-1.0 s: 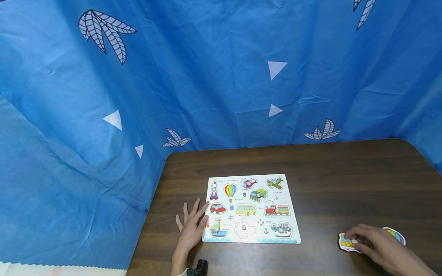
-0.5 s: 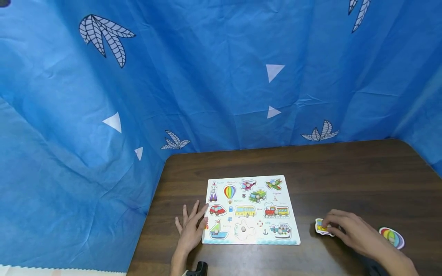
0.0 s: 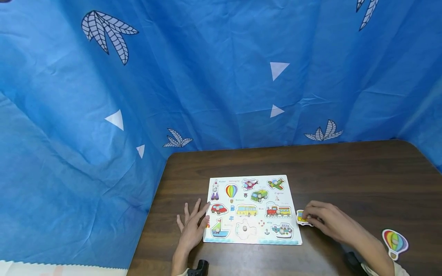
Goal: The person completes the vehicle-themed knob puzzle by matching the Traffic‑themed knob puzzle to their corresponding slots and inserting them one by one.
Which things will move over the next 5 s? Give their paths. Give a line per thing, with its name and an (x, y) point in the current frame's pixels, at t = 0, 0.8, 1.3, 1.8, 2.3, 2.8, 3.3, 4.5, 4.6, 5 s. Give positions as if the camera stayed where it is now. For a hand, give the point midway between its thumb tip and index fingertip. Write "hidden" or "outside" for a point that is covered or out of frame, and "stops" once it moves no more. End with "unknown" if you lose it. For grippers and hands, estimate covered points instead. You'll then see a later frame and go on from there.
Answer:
yellow bus puzzle piece: (306, 219) (267, 208) (249, 210) stops
rainbow hot-air balloon puzzle piece: (394, 242) (394, 242) (394, 242) (394, 242) (394, 242) (394, 242) (394, 242) (351, 218) (335, 209) (284, 191)
right hand: (306, 223) (264, 212) (247, 213) (242, 212) (242, 213) (268, 205) (341, 214) (353, 222) (334, 212) (282, 192)

